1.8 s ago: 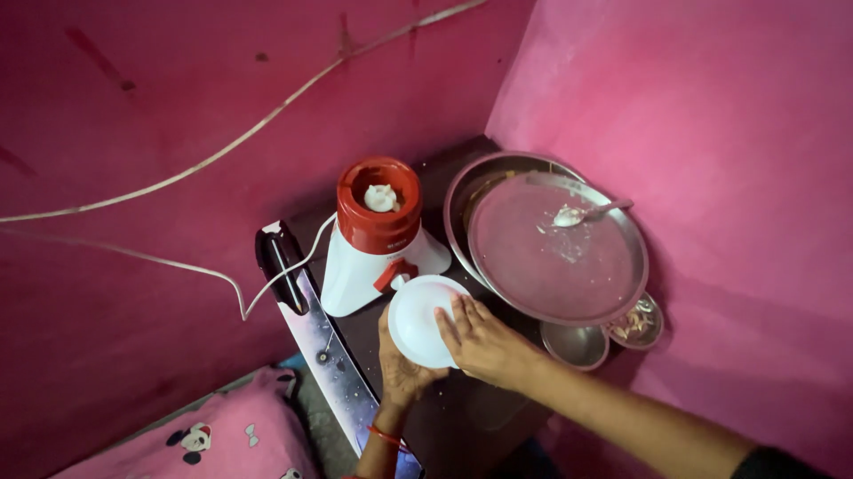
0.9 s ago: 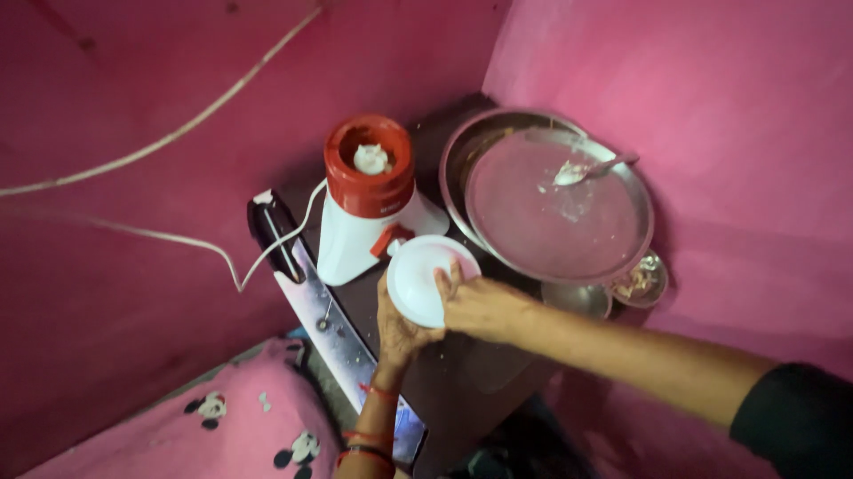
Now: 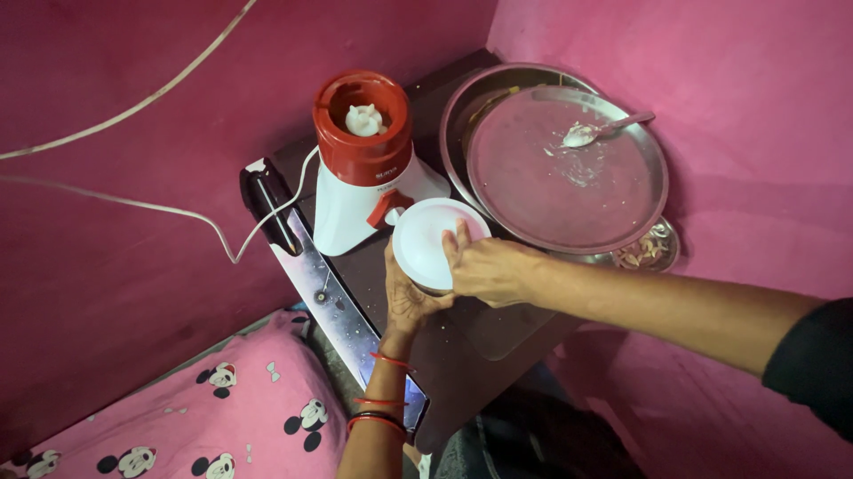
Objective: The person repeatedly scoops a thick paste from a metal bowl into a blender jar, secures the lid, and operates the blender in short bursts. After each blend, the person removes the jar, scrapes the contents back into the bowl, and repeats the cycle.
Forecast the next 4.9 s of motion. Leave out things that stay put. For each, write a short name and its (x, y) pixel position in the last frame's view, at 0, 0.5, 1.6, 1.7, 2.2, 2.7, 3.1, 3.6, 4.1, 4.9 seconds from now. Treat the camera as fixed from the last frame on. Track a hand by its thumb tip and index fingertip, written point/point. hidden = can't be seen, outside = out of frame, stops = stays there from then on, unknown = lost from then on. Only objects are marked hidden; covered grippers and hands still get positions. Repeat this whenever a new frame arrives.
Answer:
small steel blender jar: (436, 259) (434, 258) (451, 245) (453, 248) (438, 261) (455, 277) (454, 286) (447, 291) (446, 287) (452, 260)
white round jar lid: (441, 243) (439, 244) (510, 307) (494, 280) stops
steel spoon: (601, 130) (601, 130) (601, 130) (601, 130) (604, 126) (514, 241) (471, 271) (464, 286) (453, 306) (539, 258)
left hand: (466, 301)/(402, 229) (461, 289)/(406, 228) (472, 291)/(412, 221) (473, 294)/(411, 223) (459, 307)/(397, 239) (462, 307)/(411, 250) (449, 317)/(414, 255) (456, 320)/(408, 264) (459, 317)/(406, 261) (456, 297)/(413, 234)
right hand: (485, 272)/(458, 235) (479, 271)/(454, 233) (526, 336)/(512, 339) (519, 328)/(520, 339) (618, 121)/(613, 110) (568, 265)/(553, 249) (496, 288)/(484, 269) (481, 302)/(471, 289) (472, 315)/(458, 313) (587, 283)/(559, 276)

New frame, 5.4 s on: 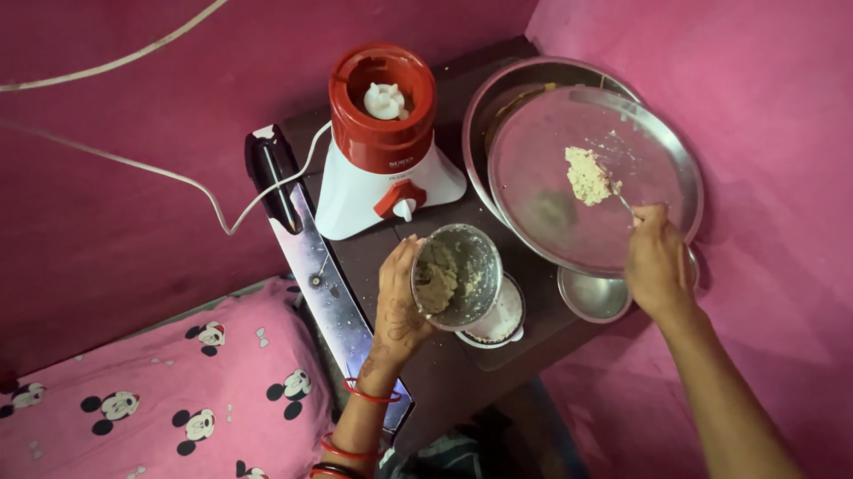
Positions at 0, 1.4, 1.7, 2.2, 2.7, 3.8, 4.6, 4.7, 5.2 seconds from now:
small steel blender jar: (454, 277) (443, 266) (442, 260) (436, 258) (454, 265) (480, 292) (481, 293) (483, 296) (460, 274)
steel spoon: (617, 197) (597, 194) (613, 184) (644, 154) (484, 251) (487, 290) (470, 314) (472, 322) (526, 293)
left hand: (448, 311)/(415, 240) (467, 313)/(403, 240) (466, 306)/(405, 237) (455, 312)/(396, 236) (459, 323)/(410, 237) (474, 319)/(462, 263) (470, 311)/(456, 271) (461, 295)/(456, 266) (463, 318)/(418, 242)
right hand: (637, 230)/(643, 214) (618, 229)/(611, 223) (626, 200)/(611, 211) (649, 182)/(625, 196) (504, 244)/(505, 239) (512, 307)/(505, 296) (488, 316)/(497, 315) (492, 316)/(494, 319) (548, 313)/(523, 310)

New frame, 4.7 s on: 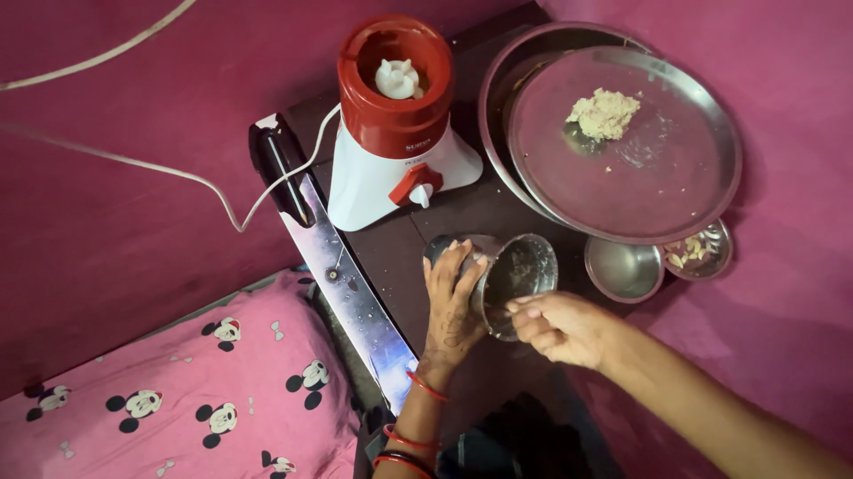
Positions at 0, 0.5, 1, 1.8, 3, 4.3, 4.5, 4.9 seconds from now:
small steel blender jar: (507, 282) (484, 260) (484, 264) (481, 259) (489, 273) (495, 277) stops
steel spoon: (503, 309) (536, 282) (669, 156) (704, 155) (490, 274) (508, 278) (508, 258) (503, 271)
left hand: (483, 282)/(479, 253) (488, 306)/(439, 229) (497, 305)/(438, 233) (487, 305)/(435, 230) (485, 304)/(455, 241) (483, 296)/(464, 236) (482, 288)/(472, 234) (491, 300)/(475, 234)
right hand: (515, 302)/(517, 305) (576, 297)/(549, 295) (694, 183)/(678, 151) (715, 199)/(718, 175) (495, 298)/(473, 281) (537, 304)/(527, 293) (531, 281)/(528, 255) (515, 288)/(513, 290)

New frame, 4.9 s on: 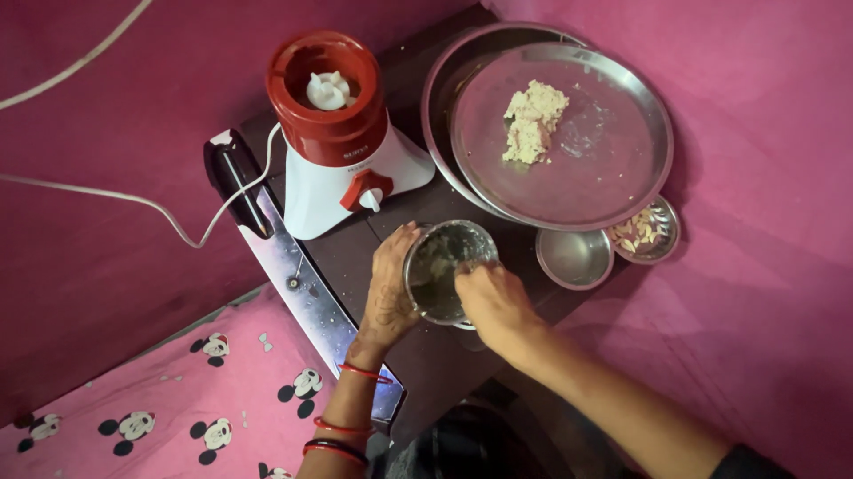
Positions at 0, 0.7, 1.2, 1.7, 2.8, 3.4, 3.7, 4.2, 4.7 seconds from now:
small steel blender jar: (448, 271) (433, 270) (432, 261) (427, 255) (435, 254) (431, 250) (442, 255) (420, 235) (404, 228)
steel spoon: (457, 266) (428, 276) (459, 256) (424, 252) (427, 268) (429, 242) (439, 263) (568, 147) (544, 146)
left hand: (444, 295)/(418, 232) (441, 301)/(399, 235) (438, 291)/(393, 229) (436, 290)/(395, 227) (437, 281)/(390, 223) (432, 279)/(392, 224) (431, 262)/(384, 217) (441, 264)/(410, 209) (424, 264)/(390, 209)
right hand: (469, 282)/(470, 284) (427, 283)/(429, 301) (481, 266)/(466, 277) (431, 256)/(433, 269) (437, 269)/(434, 277) (433, 242)/(434, 248) (458, 264)/(448, 256) (590, 160)/(579, 149) (569, 182)/(560, 155)

